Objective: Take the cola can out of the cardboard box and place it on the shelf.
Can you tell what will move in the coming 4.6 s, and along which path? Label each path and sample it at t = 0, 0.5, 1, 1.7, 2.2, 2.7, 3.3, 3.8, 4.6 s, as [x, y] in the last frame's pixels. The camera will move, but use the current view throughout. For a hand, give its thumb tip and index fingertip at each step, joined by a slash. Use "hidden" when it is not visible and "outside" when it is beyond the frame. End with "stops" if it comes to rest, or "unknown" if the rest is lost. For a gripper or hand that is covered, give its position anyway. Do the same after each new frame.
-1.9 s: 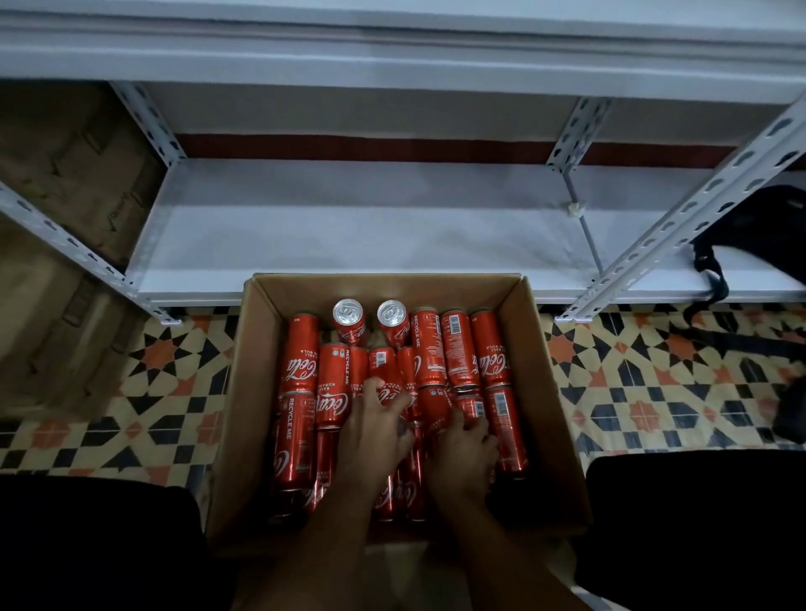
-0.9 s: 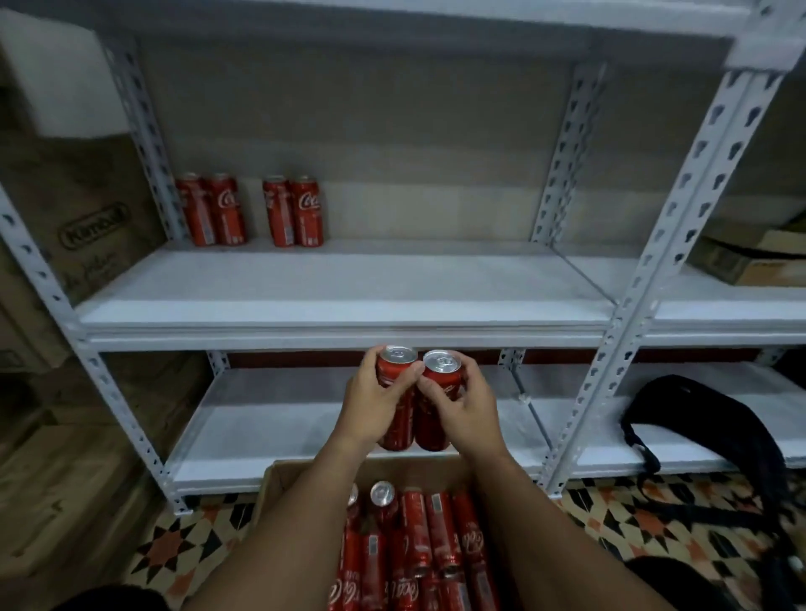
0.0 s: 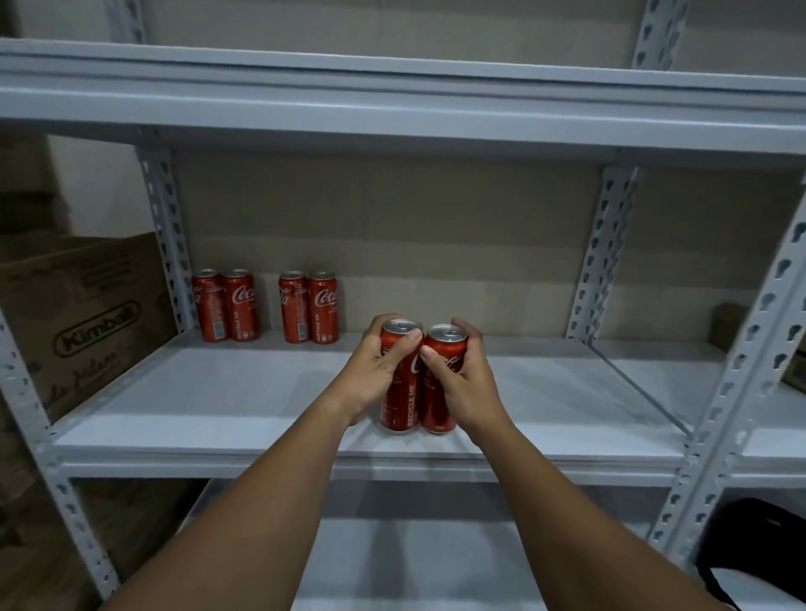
red Coca-Cola can: [401, 377] [398, 377] [391, 334] [389, 313] stops
red Coca-Cola can: [442, 378] [439, 373] [424, 333] [417, 312] stops
left hand: [423, 331]/[415, 322] [422, 382]/[385, 342] [409, 341]/[390, 318] [407, 328]/[380, 300] [397, 341]/[379, 313] [397, 339]/[375, 311] [433, 427]/[434, 405] outside outside
right hand: [422, 348]/[449, 319] [417, 415]/[447, 349] [403, 367]/[430, 323] [398, 344]/[421, 313] [411, 338]/[428, 313] [406, 341]/[433, 310] [445, 429]/[470, 383] outside outside

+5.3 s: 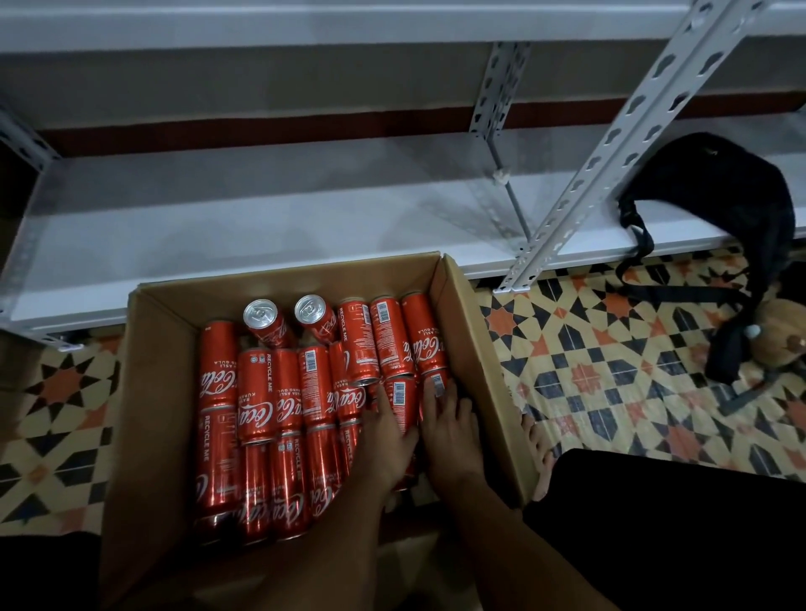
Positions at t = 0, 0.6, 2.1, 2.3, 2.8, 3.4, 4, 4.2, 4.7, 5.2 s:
red Coca-Cola can: [403, 422] [401, 417] hidden hidden outside outside outside outside outside outside
red Coca-Cola can: [437, 408] [439, 407] hidden hidden outside outside outside outside outside outside
left hand: [424, 426]/[379, 375] [428, 459]/[423, 406] unknown
right hand: [415, 441]/[432, 375] [436, 434]/[439, 397] outside outside outside outside outside outside outside outside

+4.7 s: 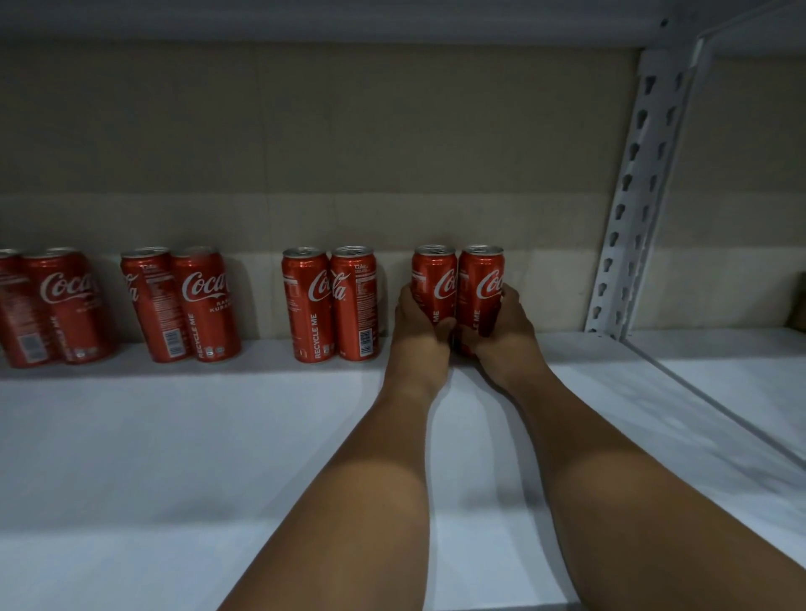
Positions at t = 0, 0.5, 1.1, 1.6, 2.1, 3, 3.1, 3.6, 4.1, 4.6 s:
left hand: [442, 317]/[423, 286] [452, 309]/[414, 281] [446, 318]/[411, 283] [432, 396]/[420, 366] outside outside outside outside outside outside
right hand: [450, 332]/[479, 285] [451, 328]/[480, 280] [450, 326]/[480, 279] [475, 397]/[523, 324] outside outside outside outside outside outside

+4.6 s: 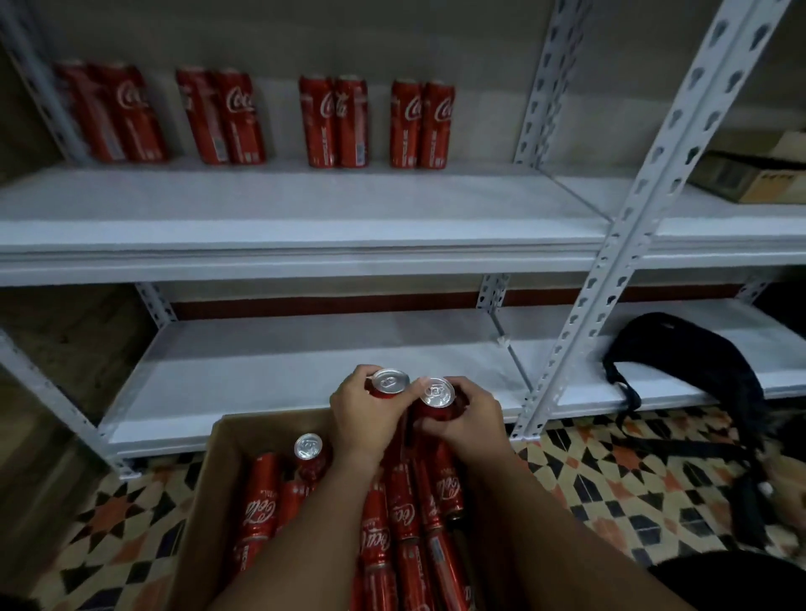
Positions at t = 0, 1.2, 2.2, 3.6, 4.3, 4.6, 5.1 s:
red Coca-Cola can: [388, 409] [519, 173] [502, 147] [500, 129] stops
red Coca-Cola can: [435, 413] [564, 177] [539, 147] [529, 131] stops
left hand: [430, 380]/[394, 382] [587, 119]/[531, 115] [527, 155]/[502, 123] [516, 149]/[491, 121] [516, 152]/[494, 122] [518, 152]/[495, 122] [513, 147]/[492, 121]
right hand: [419, 433]/[431, 392] [557, 147]/[577, 124] [522, 153]/[549, 119] [513, 155]/[545, 134] [515, 161]/[546, 137] [516, 160]/[545, 136] [516, 154]/[544, 133]

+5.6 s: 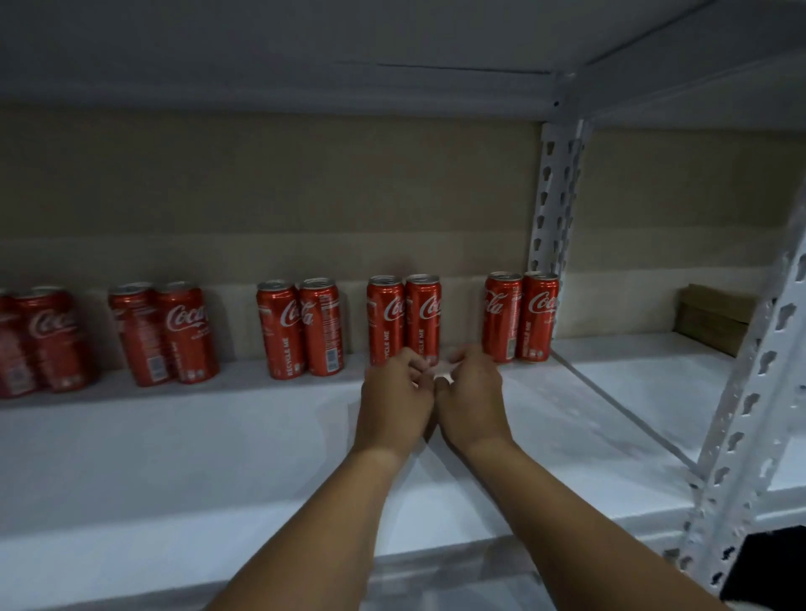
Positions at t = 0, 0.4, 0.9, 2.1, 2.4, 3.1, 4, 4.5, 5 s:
left hand: [428, 374]/[434, 376] [287, 367]/[262, 332] [288, 357]/[267, 326] [251, 469]/[245, 430] outside outside outside outside outside/[507, 469]
right hand: [443, 382]/[448, 362] [309, 371]/[336, 337] [316, 356]/[333, 338] [287, 455]/[325, 402] outside/[310, 566] outside outside outside outside

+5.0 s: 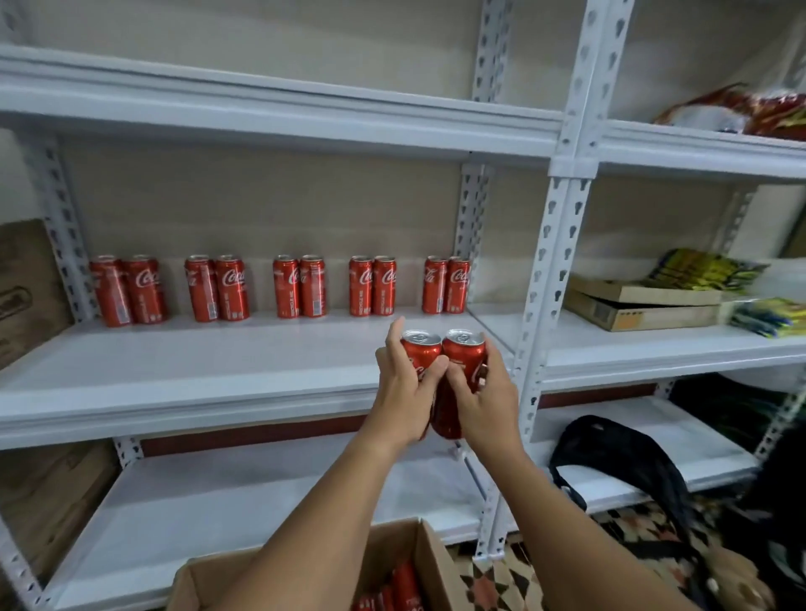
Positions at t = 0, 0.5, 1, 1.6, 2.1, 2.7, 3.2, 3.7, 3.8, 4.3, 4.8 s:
red Coca-Cola can: [419, 380] [447, 328] [449, 324] [452, 316] [446, 306] stops
red Coca-Cola can: [458, 383] [479, 331] [479, 326] [480, 318] [472, 306] stops
left hand: [441, 354]/[403, 315] [460, 316]/[434, 278] [465, 314]/[441, 280] [462, 336]/[441, 286] [460, 325]/[436, 281] [462, 323]/[437, 282] [463, 324]/[437, 284] [454, 334]/[428, 300] [448, 345]/[431, 321] [407, 453]/[406, 438] outside/[371, 604]
right hand: [452, 362]/[465, 336] [472, 312]/[482, 292] [473, 306]/[484, 289] [475, 334]/[492, 300] [468, 316]/[482, 291] [468, 317]/[494, 290] [466, 319]/[494, 289] [469, 343]/[499, 305] [467, 349]/[492, 315] [428, 443]/[437, 413] [408, 604]/[416, 591]

